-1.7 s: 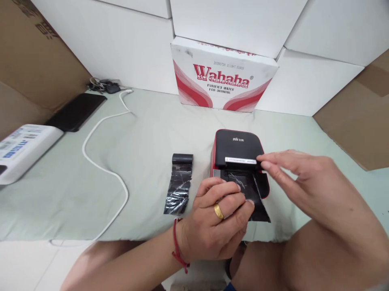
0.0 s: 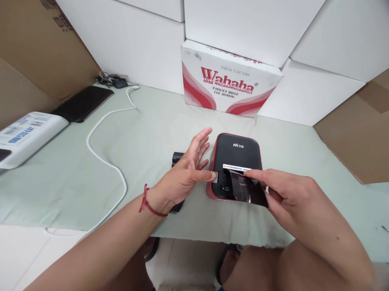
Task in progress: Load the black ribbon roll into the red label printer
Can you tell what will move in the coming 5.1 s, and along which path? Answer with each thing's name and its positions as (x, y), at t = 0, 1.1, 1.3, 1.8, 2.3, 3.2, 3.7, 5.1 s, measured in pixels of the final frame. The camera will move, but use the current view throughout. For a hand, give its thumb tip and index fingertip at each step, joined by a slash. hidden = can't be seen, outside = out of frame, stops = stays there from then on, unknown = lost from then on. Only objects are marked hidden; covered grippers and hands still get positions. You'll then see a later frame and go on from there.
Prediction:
black ribbon roll: (248, 188) (300, 155) (272, 178) (265, 182) stops
black ribbon roll: (177, 163) (179, 178) (182, 174) (203, 168) (237, 171) (235, 177) (240, 187) (239, 182)
left hand: (215, 175)/(211, 130) (185, 163)/(184, 149) (180, 161)/(182, 155) (203, 147)/(204, 144) (241, 162)/(237, 155) (235, 207)/(245, 203) (239, 212)/(251, 209) (219, 172)/(211, 130)
right hand: (266, 187)/(242, 175) (306, 161)/(302, 168) (283, 188)/(268, 177) unknown

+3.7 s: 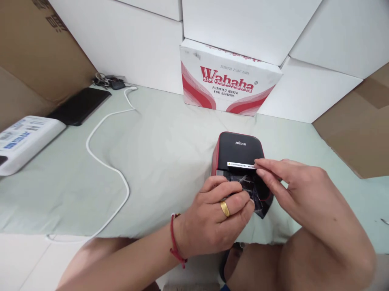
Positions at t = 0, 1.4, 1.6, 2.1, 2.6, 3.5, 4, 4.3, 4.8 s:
black ribbon roll: (266, 205) (266, 205) (266, 205) (266, 205) (266, 205) (274, 196) (302, 205) (248, 169) (239, 173)
black ribbon roll: (246, 186) (245, 181) (244, 182) (243, 154) (219, 155) (190, 157) (182, 166) stops
left hand: (245, 211)/(257, 207) (223, 172)/(213, 130) (221, 172)/(214, 132) (228, 169)/(221, 144) unknown
right hand: (264, 168)/(255, 162) (261, 187)/(247, 178) (260, 187)/(244, 182) (273, 151)/(266, 147) (348, 151)/(353, 132) (274, 185)/(264, 178) (315, 208)/(297, 188) (255, 161)/(242, 147) (240, 159)/(227, 153)

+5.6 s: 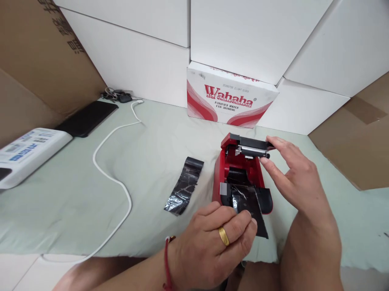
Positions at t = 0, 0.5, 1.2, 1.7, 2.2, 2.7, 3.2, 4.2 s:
black ribbon roll: (243, 194) (254, 201) (254, 201) (254, 201) (253, 210) (245, 211) (242, 200) (242, 197)
left hand: (244, 236)/(255, 226) (229, 198)/(242, 181) (219, 183)/(234, 174) (219, 215)/(239, 203) (208, 191)/(224, 186) (221, 184)/(216, 172) (223, 188)/(218, 162) (185, 170)/(195, 159)
right hand: (264, 158)/(264, 138) (269, 187)/(256, 182) (269, 183)/(259, 182) (257, 183)/(250, 188) (253, 187)/(242, 188) (263, 210)/(242, 210) (264, 207)/(242, 204) (244, 177)/(237, 177)

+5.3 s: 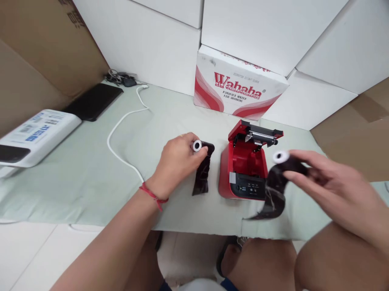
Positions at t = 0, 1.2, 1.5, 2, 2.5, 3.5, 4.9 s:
black ribbon roll: (281, 178) (280, 212) stops
black ribbon roll: (203, 162) (256, 173) (248, 169) (248, 172) (248, 174) (257, 174) hidden
left hand: (203, 149)/(199, 148) (243, 192)/(253, 178) (252, 203)/(260, 192) (258, 199)/(261, 198) (259, 201)/(258, 213) (235, 173)/(237, 163) (166, 126)/(157, 124)
right hand: (285, 172)/(280, 158) (256, 170)/(247, 159) (250, 165)/(241, 159) (269, 146)/(260, 144) (276, 145)/(263, 139) (262, 185)/(258, 169) unknown

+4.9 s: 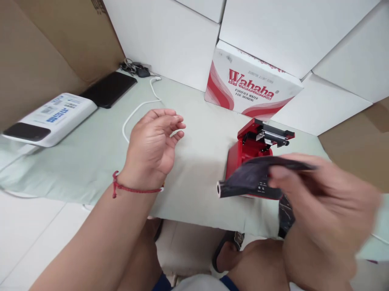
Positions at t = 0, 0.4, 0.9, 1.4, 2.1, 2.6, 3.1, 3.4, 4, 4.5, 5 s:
red label printer with black lid: (253, 152) (253, 152) (253, 152) (253, 152) (253, 152) (258, 160) (264, 166) (264, 165) (260, 166) (259, 160) (260, 161)
black ribbon roll: (286, 213) (286, 213) (288, 204) (309, 214) (256, 171) (259, 183) (273, 181) (273, 181) (273, 188) (262, 167) (334, 176)
black ribbon roll: hidden (206, 171) (212, 178) (212, 178) (212, 178) (212, 178) (212, 178) (212, 178) (212, 178) (212, 178) (196, 156)
left hand: (183, 118)/(175, 115) (182, 123)/(175, 120) (207, 138)/(201, 134) (219, 145)/(216, 142) (255, 202)/(267, 202) (261, 209)/(270, 209) (249, 180)/(263, 155) (243, 170)/(256, 160) (241, 171)/(234, 138) (238, 159)/(232, 148) (200, 141)/(195, 134)

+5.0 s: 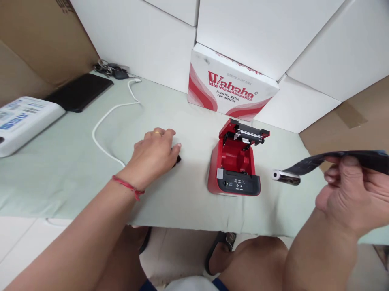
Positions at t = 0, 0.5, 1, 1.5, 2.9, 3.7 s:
black ribbon roll: (298, 170) (261, 198) stops
black ribbon roll: (176, 158) (184, 166) (204, 201) (237, 204) (241, 183) (243, 168)
left hand: (179, 143)/(175, 136) (179, 159)/(166, 163) (199, 209)/(213, 205) (240, 214)/(239, 200) (237, 200)/(247, 201) (226, 169)/(224, 149)
right hand: (339, 155)/(340, 162) (276, 222)/(266, 205) (273, 227)/(259, 222) (247, 211)/(236, 194) (258, 168)/(246, 165) (251, 176)/(247, 167)

